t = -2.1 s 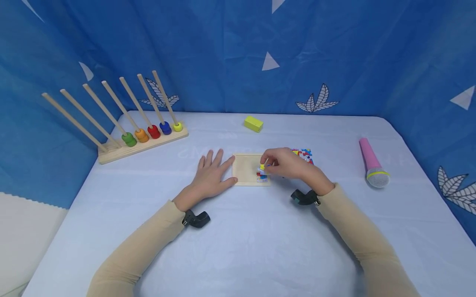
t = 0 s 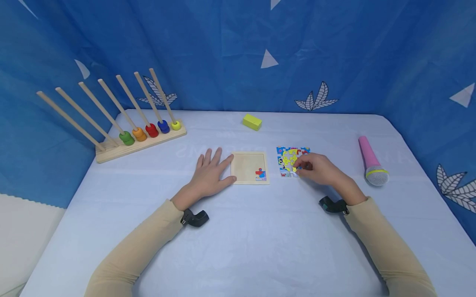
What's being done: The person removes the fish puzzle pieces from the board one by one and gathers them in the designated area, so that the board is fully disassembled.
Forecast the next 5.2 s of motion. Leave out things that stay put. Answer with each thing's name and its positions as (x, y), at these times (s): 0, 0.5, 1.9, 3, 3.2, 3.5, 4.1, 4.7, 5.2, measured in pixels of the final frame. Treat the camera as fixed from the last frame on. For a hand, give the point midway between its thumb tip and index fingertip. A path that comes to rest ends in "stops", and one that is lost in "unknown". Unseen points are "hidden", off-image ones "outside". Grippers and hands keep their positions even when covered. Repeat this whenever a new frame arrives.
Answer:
right hand: (296, 171) (297, 172) (298, 172) (265, 168) (257, 172) (257, 176) stops

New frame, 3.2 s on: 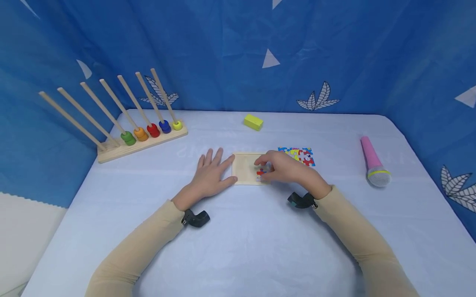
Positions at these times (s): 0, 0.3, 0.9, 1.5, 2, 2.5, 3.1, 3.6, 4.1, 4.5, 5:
red and blue puzzle piece: (261, 174) (262, 174) (261, 174) (262, 174) (263, 174) (261, 172) (266, 167) (291, 163) (314, 167) (313, 171) (311, 171)
right hand: (258, 173) (258, 176) (257, 179) (258, 180) (258, 180) (257, 178) (262, 171) (291, 165) (316, 167) (315, 170) (315, 171)

